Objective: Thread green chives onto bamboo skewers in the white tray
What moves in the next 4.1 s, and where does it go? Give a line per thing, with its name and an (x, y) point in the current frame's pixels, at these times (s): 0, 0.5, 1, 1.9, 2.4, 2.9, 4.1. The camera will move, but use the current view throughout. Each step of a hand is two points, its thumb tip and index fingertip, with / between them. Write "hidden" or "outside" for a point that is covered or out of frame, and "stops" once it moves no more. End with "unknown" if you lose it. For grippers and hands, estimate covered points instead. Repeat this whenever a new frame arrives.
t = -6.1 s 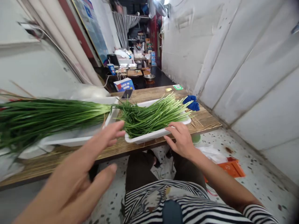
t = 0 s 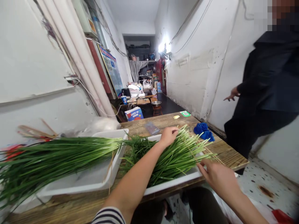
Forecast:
bamboo skewer with a few chives: (192, 151) (192, 142) (192, 141) (189, 142) (189, 142) (189, 142) (214, 168)
left hand: (177, 132)/(180, 130) (180, 131)/(180, 129) (181, 131)/(183, 128) (179, 129)/(181, 127) (179, 130)/(180, 127) (179, 129)/(181, 128) (187, 148)/(189, 150)
right hand: (198, 163)/(202, 167) (200, 156)/(198, 152) (194, 148)/(189, 144) (192, 151)/(188, 143) (193, 150)/(188, 143) (193, 150)/(188, 143) (219, 178)/(212, 171)

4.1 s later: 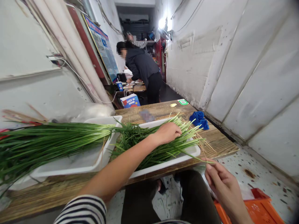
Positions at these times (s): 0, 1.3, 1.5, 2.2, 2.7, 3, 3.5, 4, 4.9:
bamboo skewer with a few chives: (204, 156) (205, 165) (205, 165) (203, 165) (203, 164) (202, 164) (202, 164) (202, 159) (201, 162)
left hand: (180, 136)/(182, 138) (190, 152)/(188, 151) (190, 151)/(186, 151) (190, 141)/(191, 141) (191, 143)/(192, 143) (191, 142)/(192, 143) (191, 144)/(191, 145) (195, 152)/(199, 154) (191, 142)/(194, 141)
right hand: (207, 164)/(202, 158) (209, 174)/(201, 170) (209, 174)/(201, 172) (207, 172)/(199, 171) (206, 172)/(198, 169) (206, 173)/(198, 169) (205, 173)/(198, 169) (203, 162)/(199, 155) (205, 168)/(200, 160)

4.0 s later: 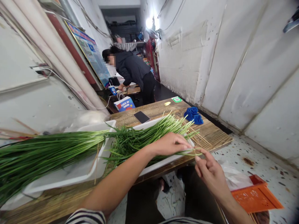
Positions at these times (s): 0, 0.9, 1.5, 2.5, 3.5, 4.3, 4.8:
left hand: (187, 148)/(192, 149) (185, 138)/(188, 136) (185, 137)/(185, 138) (186, 136)/(187, 136) stops
right hand: (196, 156)/(193, 150) (199, 162)/(194, 154) stops

